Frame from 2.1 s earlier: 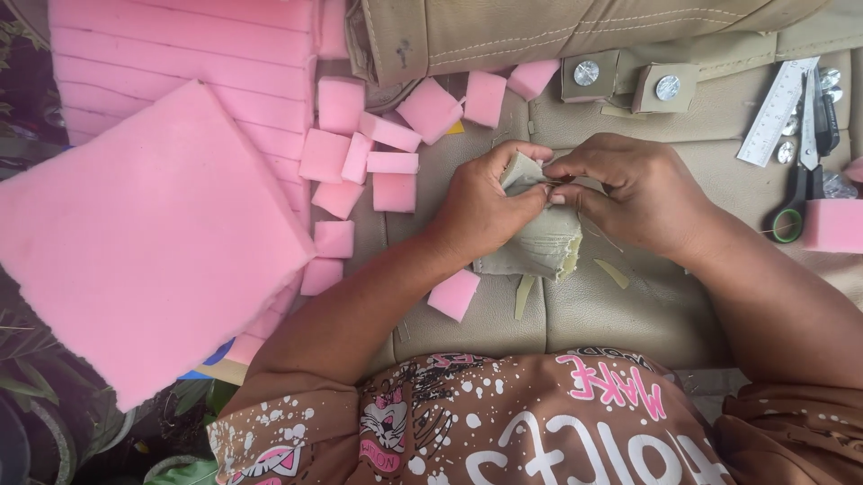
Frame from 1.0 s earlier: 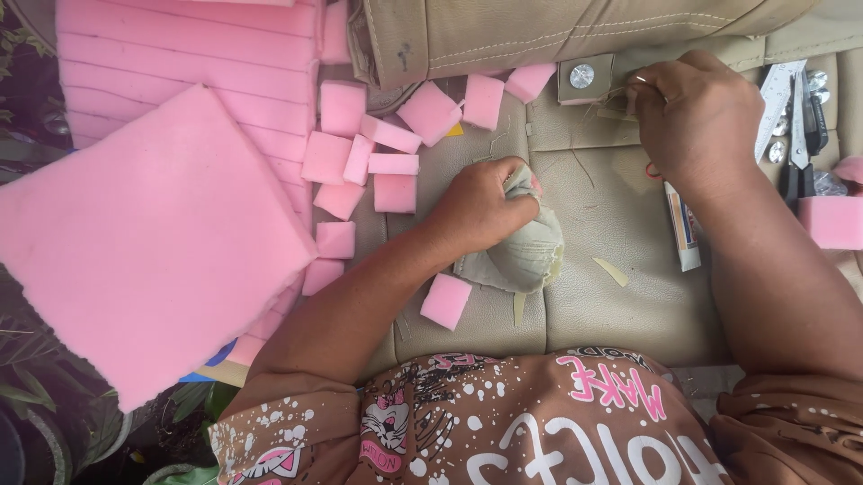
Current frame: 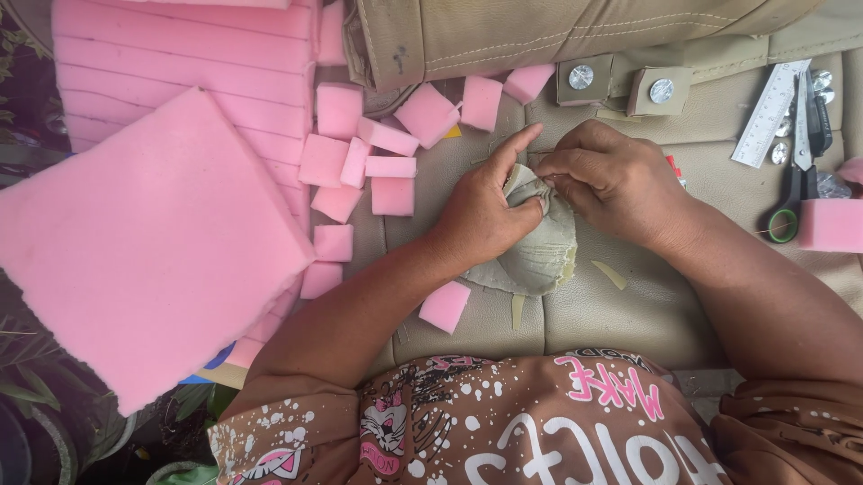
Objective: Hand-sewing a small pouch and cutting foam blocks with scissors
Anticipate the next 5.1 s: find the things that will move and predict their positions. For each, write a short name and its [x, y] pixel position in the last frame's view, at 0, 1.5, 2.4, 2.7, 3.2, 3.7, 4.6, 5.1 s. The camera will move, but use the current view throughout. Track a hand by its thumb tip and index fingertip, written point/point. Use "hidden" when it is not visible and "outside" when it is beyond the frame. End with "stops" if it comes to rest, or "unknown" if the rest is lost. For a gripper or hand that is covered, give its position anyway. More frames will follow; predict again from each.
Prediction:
grey-green fabric pouch piece: [534, 245] [538, 205] [533, 210] [533, 216] [531, 212] [531, 214] [537, 221] [536, 219]
sewing needle with thread: hidden [601, 106] [547, 161] [546, 159] [547, 161] [539, 159] stops
left hand: [534, 204]/[537, 128] [523, 165]/[519, 150] [520, 162]/[513, 147] [525, 168]/[522, 153] [515, 154]/[515, 158] [522, 158]/[524, 161] [524, 159]/[531, 153] [513, 156]/[522, 154]
right hand: [549, 170]/[540, 163] [633, 131]/[605, 99] [587, 165]/[565, 157] [577, 166]/[565, 159] [566, 155]/[559, 157] [546, 162]/[538, 159] [566, 153]/[544, 153] [557, 150]/[543, 150]

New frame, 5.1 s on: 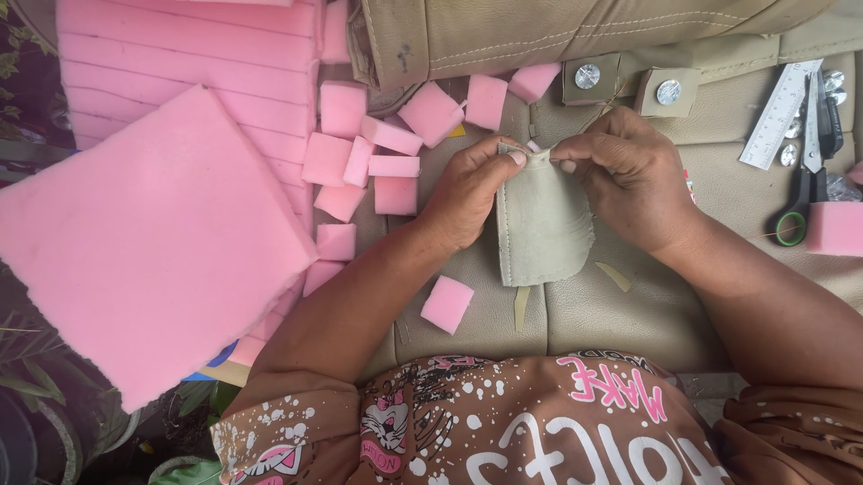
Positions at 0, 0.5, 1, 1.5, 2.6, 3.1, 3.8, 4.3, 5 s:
sewing needle with thread: [546, 154] [540, 154] [541, 156] [552, 149] [546, 150] [547, 154] [545, 156] [537, 157] [515, 140]
left hand: [520, 155]/[529, 152] [520, 157]/[526, 149] [527, 159]/[533, 152] [523, 153]/[530, 155] [516, 152]/[518, 142] [532, 159]/[536, 159] [518, 160]/[523, 161] [525, 162]/[529, 163] [535, 163]/[545, 154]
right hand: [564, 149]/[550, 149] [551, 155]/[542, 156] [572, 146]/[557, 157] [571, 143]/[560, 145] [568, 150]/[554, 150] [561, 163]/[548, 159] [561, 155]/[551, 155] [551, 156]/[541, 155] [553, 167]/[572, 156]

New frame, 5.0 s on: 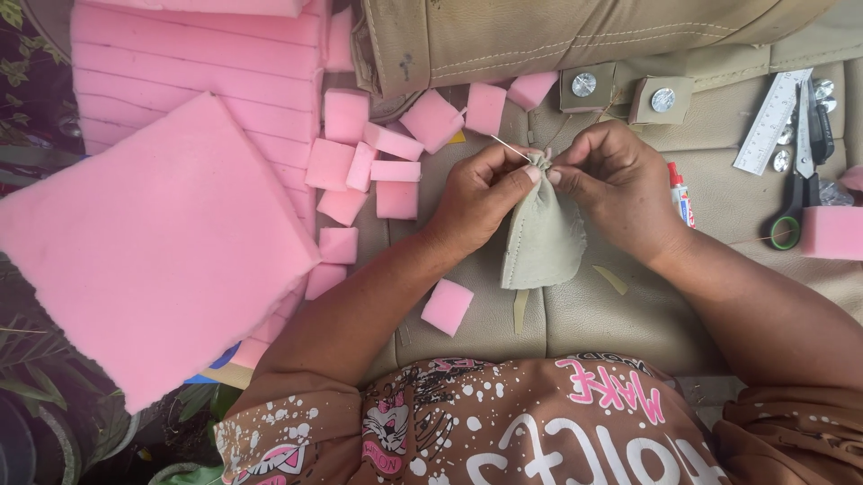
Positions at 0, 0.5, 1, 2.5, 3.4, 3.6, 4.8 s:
grey-green fabric pouch piece: [543, 232] [556, 283] [542, 268] [506, 281] [535, 189] [529, 186] [554, 206]
sewing needle with thread: [511, 147] [569, 173] [555, 191] [662, 63] hidden hidden hidden
left hand: [531, 169]/[541, 160] [553, 223]/[535, 226] [527, 196]/[547, 187] [530, 208]/[513, 218] [520, 159]/[520, 150] [517, 168]/[524, 150] [520, 168]/[532, 145]
right hand: [549, 173]/[567, 162] [576, 146]/[582, 154] [557, 199]/[555, 171] [672, 68]/[659, 62] [580, 189]/[569, 167] [582, 167]/[579, 144] [616, 183]/[576, 173]

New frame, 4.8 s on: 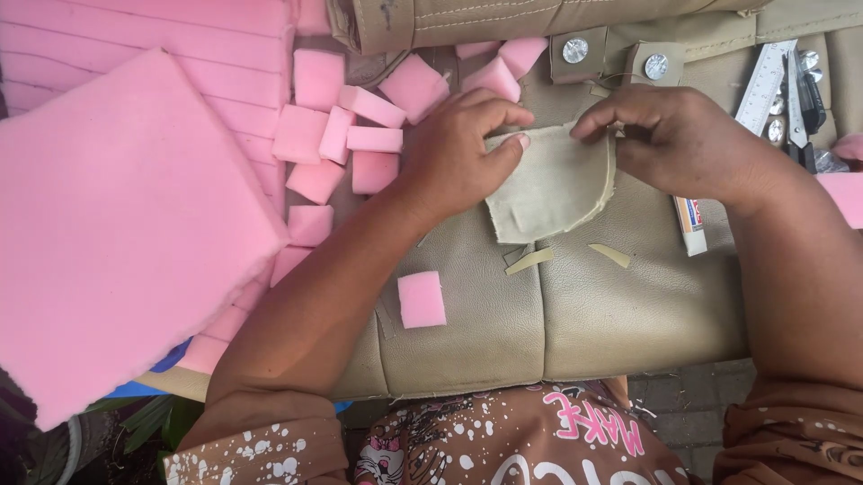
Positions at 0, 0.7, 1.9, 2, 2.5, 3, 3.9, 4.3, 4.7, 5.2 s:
grey-green fabric pouch piece: [553, 181] [528, 180] [412, 176] [413, 176] [413, 178] [412, 176] [414, 176] [574, 141] stops
black and green scissors: [797, 135] [797, 135] [797, 135] [797, 135] [797, 135] [797, 135] outside [564, 179] [530, 145] [554, 129]
left hand: [517, 140]/[529, 115] [493, 163]/[498, 136] [530, 194]/[506, 161] [530, 196]/[507, 158] [531, 193]/[507, 157] [530, 193]/[509, 165] [539, 196]/[511, 159] [572, 189]/[584, 152] [529, 136]/[526, 126] [489, 142]/[512, 115]
right hand: [618, 154]/[576, 144] [631, 93]/[619, 83] [842, 84]/[814, 61] [768, 118]/[754, 91] [650, 123]/[652, 127] [855, 97]/[842, 101] outside [576, 166]/[595, 163] [545, 190]/[577, 166] [584, 183]/[597, 173]

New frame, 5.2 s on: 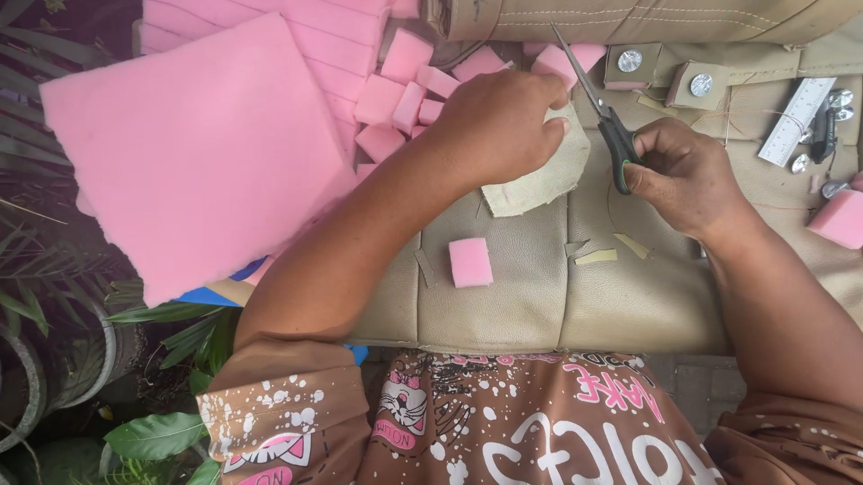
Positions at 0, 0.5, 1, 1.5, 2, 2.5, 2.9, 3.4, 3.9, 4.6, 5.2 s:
black and green scissors: [605, 116] [621, 119] [622, 108] [737, 36] [586, 141] [578, 147] [573, 148] [570, 145] [572, 143] [575, 143] [582, 144]
small pink foam block: [438, 82] [438, 82] [493, 78] [545, 124] [508, 103] [515, 117] [508, 116] [516, 122] [523, 127] [526, 133] [522, 127]
left hand: [544, 122]/[566, 103] [455, 122]/[481, 103] [488, 94]/[516, 66] [562, 129]/[561, 100] [515, 107]/[510, 77] [525, 121]/[523, 93] [524, 118]/[519, 93] [536, 129]/[531, 106] [543, 135]/[540, 113] [540, 143]/[540, 119] [519, 133]/[530, 103]
right hand: [619, 174]/[632, 168] [614, 193]/[621, 164] [600, 184]/[617, 160] [697, 145]/[714, 118] [593, 226]/[619, 189] [591, 232]/[617, 201] [585, 230]/[616, 210] [566, 220]/[602, 206] [565, 219]/[600, 205] [564, 223]/[601, 201] [577, 230]/[602, 203]

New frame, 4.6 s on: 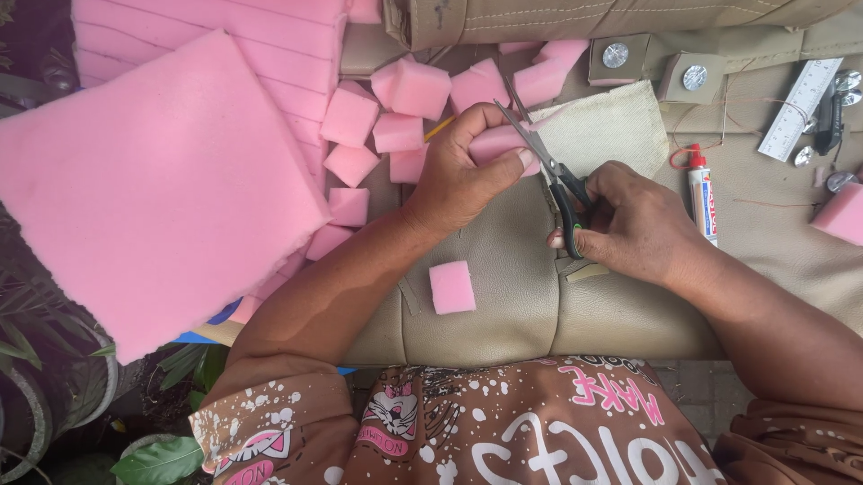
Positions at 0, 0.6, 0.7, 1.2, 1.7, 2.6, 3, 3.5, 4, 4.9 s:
small pink foam block: [504, 148] [499, 143] [499, 141] [490, 140] [490, 143] [502, 158] [497, 144] [488, 132] [491, 133] [488, 153]
left hand: [521, 157]/[518, 131] [496, 150]/[507, 114] [501, 153]/[506, 112] [495, 151]/[494, 114] [491, 152]/[492, 120] [505, 167]/[510, 142] [504, 147]/[497, 122] [504, 136]/[491, 110] [504, 139]/[493, 111] [486, 143]/[504, 124]
right hand: [552, 237]/[590, 210] [567, 242]/[592, 210] [565, 243]/[589, 208] [569, 252]/[597, 208] [564, 247]/[597, 224] [553, 239]/[586, 227] [564, 243]/[590, 213] [562, 246]/[592, 209] [560, 245]/[592, 212] [573, 238]/[602, 200]

